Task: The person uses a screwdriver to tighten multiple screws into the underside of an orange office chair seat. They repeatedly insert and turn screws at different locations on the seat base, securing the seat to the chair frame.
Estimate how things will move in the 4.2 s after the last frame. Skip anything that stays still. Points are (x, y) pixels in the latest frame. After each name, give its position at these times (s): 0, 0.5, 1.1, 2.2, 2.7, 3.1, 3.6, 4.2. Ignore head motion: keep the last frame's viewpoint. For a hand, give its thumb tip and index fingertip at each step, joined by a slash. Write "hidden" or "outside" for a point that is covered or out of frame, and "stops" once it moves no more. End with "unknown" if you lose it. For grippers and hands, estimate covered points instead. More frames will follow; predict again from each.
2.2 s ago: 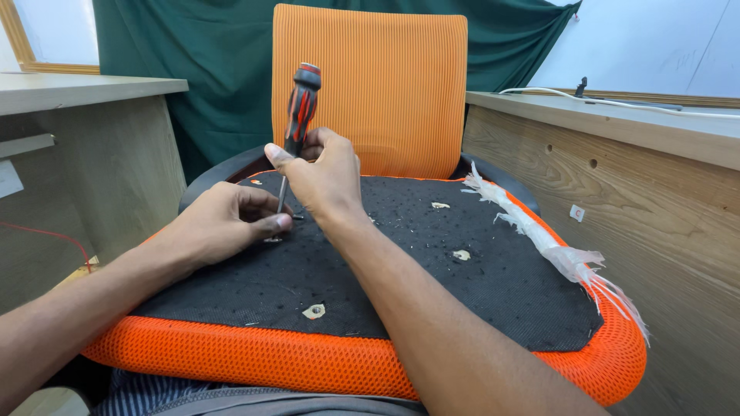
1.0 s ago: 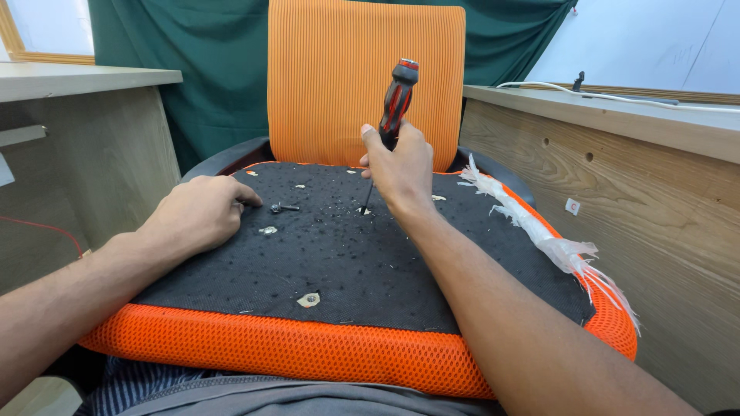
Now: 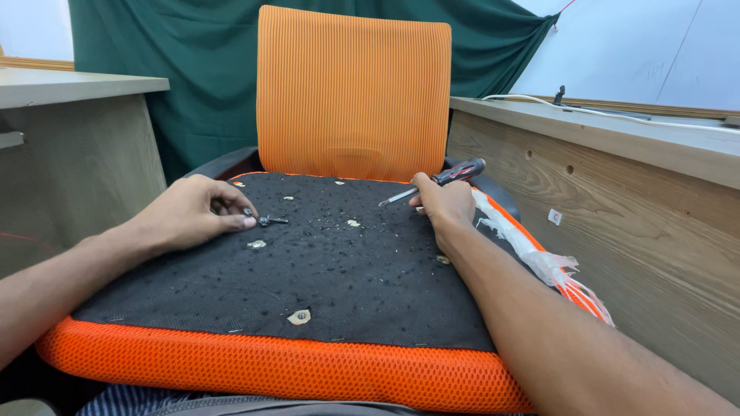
red and black screwdriver: (439, 180) (432, 184) (369, 180) (291, 158) (282, 154) (276, 166) (291, 146) (357, 131)
silver bolt: hidden hidden hidden hidden hidden hidden (258, 237) (258, 198)
black bolt with washer: (245, 214) (251, 234) stops
left hand: (254, 224)/(252, 217) (255, 218)/(265, 194) (271, 231)/(262, 151) (221, 174)/(229, 178) (208, 190)/(215, 199) (217, 191)/(225, 200) (239, 210)/(248, 207) (240, 202)/(242, 202)
right hand: (419, 182)/(419, 201) (417, 184)/(414, 203) (356, 175)/(354, 197) (252, 166)/(276, 180) (239, 176)/(267, 189) (240, 187)/(268, 202) (248, 164)/(273, 185) (331, 135)/(335, 154)

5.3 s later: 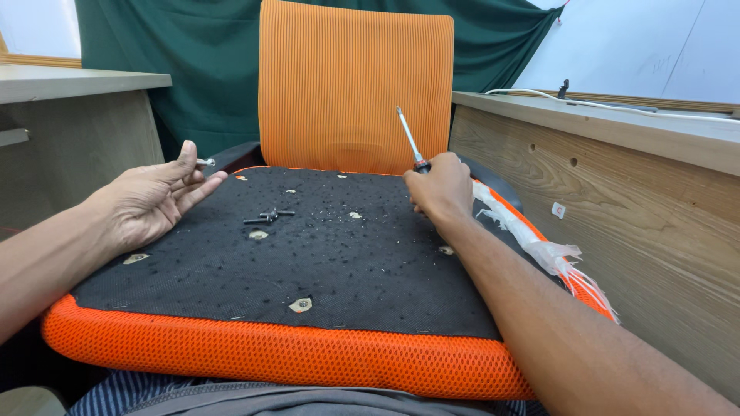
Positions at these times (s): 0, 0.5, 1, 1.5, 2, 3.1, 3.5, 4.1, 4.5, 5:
red and black screwdriver: (422, 165) (468, 162) (504, 204) (524, 196) (460, 126) (347, 115) (393, 154) (369, 159) (389, 148) (377, 159)
silver bolt: (205, 163) (181, 191) hidden hidden hidden hidden hidden hidden (307, 198) (315, 199)
black bolt with washer: (283, 213) (283, 213) (283, 213) (283, 213) (283, 213) (324, 166) (329, 172) (338, 182) (343, 188) (343, 188)
left hand: (197, 145)/(203, 163) (191, 156)/(206, 166) (176, 205)/(131, 218) (142, 206)/(137, 251) (194, 157)/(167, 181) (260, 189)/(237, 210) (292, 180)/(264, 194) (342, 211)/(346, 210) (320, 172)/(323, 176) (310, 182)/(291, 179)
right hand: (412, 176)/(417, 188) (464, 174)/(470, 180) (494, 194)/(498, 202) (472, 207)/(509, 203) (429, 118)/(436, 136) (328, 99)/(339, 119) (382, 137)/(388, 156) (363, 133)/(360, 150) (378, 129)/(382, 141) (360, 161)/(373, 162)

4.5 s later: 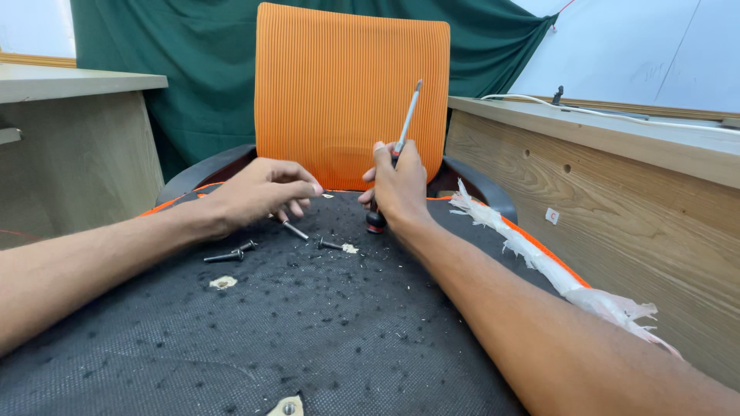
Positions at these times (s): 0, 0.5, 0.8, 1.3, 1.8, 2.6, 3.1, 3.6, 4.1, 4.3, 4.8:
red and black screwdriver: (392, 164) (378, 175) (383, 187) (369, 193) (353, 186) (397, 141) (403, 149) (445, 143) (370, 180) (339, 177) (342, 138)
silver bolt: (296, 231) (306, 232) (306, 232) (306, 232) (306, 232) (331, 236) (374, 235) (411, 234) (444, 233) stops
left hand: (313, 191)/(317, 195) (303, 197)/(282, 192) (283, 194)/(283, 203) (298, 185)/(296, 208) (305, 224)/(323, 222) (350, 224)/(341, 230) (345, 222)/(343, 213) (354, 234)/(352, 230) (322, 196)/(331, 144) (298, 181)/(311, 168) (323, 181)/(312, 190)
right hand: (379, 143)/(383, 156) (358, 178)/(373, 178) (369, 171)/(393, 158) (380, 168)/(361, 165) (352, 201)/(350, 174) (378, 134)/(389, 165) (385, 152)/(385, 180) (428, 139)/(424, 166) (350, 192)/(380, 208) (326, 186)/(358, 194) (326, 134)/(326, 159)

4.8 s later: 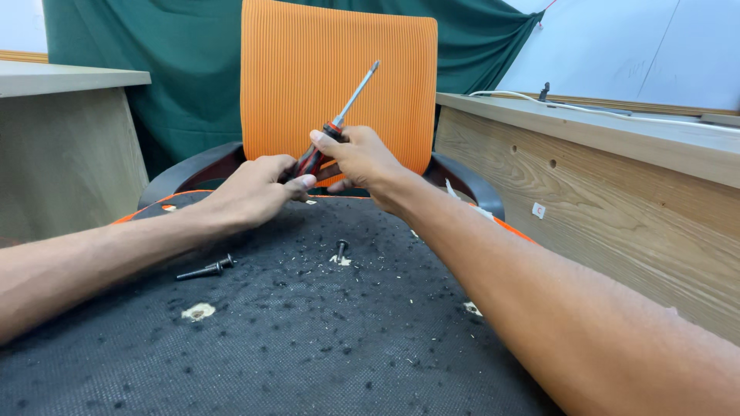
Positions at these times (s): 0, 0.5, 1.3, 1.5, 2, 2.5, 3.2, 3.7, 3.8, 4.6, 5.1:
red and black screwdriver: (328, 134) (423, 146) (449, 147) (445, 158) (422, 126) (321, 118) (355, 191) (319, 180) (318, 192) (336, 139) (324, 187)
silver bolt: (434, 230) (434, 230) (434, 230) (434, 230) (402, 208) (273, 210) (256, 167) (241, 188) (240, 187) (233, 175) (241, 197)
left hand: (310, 178)/(298, 187) (302, 220)/(302, 212) (300, 220)/(302, 211) (300, 220)/(304, 210) (314, 217)/(311, 205) (310, 183)/(317, 198) (275, 166)/(279, 176) (271, 174)/(268, 184) (271, 175)/(271, 182) (252, 174)/(263, 178) (261, 204)/(272, 196)
right hand: (312, 129)/(313, 156) (414, 150)/(428, 158) (439, 147)/(456, 158) (435, 153)/(454, 160) (411, 119)/(420, 134) (310, 99)/(312, 123) (335, 171)/(341, 171) (333, 170)/(309, 163) (333, 180)/(309, 167) (312, 158)/(322, 183) (314, 180)/(314, 184)

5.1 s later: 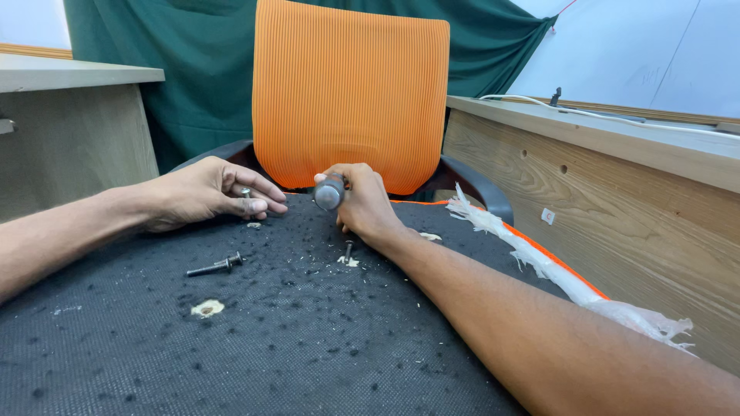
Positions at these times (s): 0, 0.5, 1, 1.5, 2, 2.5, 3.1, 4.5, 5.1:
red and black screwdriver: (331, 192) (361, 156) (376, 155) (379, 154) (379, 154) (368, 137) (341, 140) (284, 116) (263, 109)
silver bolt: (247, 200) (250, 205) (250, 209) (258, 215) (254, 213) (253, 214) (253, 216) stops
left hand: (268, 207)/(279, 199) (256, 207)/(282, 184) (252, 208)/(260, 200) (257, 203)/(266, 199) (262, 218)/(266, 203) (255, 214)/(268, 196) (249, 205)/(261, 197) (245, 205)/(255, 200) (245, 203)/(254, 198)
right hand: (321, 185)/(321, 188) (329, 150)/(333, 186) (322, 169)/(346, 192) (325, 165)/(344, 191) (328, 165)/(347, 190) (324, 148)/(354, 166) (320, 163)/(340, 157) (255, 139)/(280, 125) (243, 137)/(268, 126)

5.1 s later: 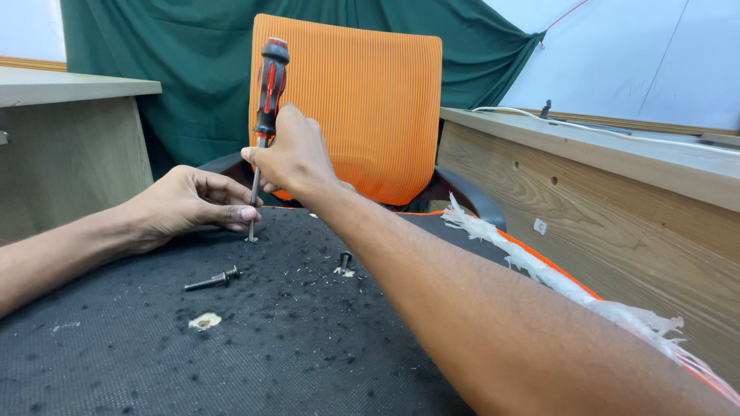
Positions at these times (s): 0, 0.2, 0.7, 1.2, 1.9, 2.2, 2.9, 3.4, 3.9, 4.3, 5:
red and black screwdriver: (266, 121) (259, 119) (258, 116) (249, 116) (251, 120) (243, 118) (241, 121) (255, 125) (276, 126) (269, 119) (264, 121)
right hand: (247, 148)/(271, 137) (241, 153)/(269, 139) (246, 151)/(248, 157) (239, 154)/(243, 163) (244, 167)/(258, 168) (243, 159)/(243, 158) (236, 164)/(247, 165) (247, 161)/(247, 165) (254, 158)/(261, 162) (252, 159)/(250, 161) (248, 161)/(255, 162)

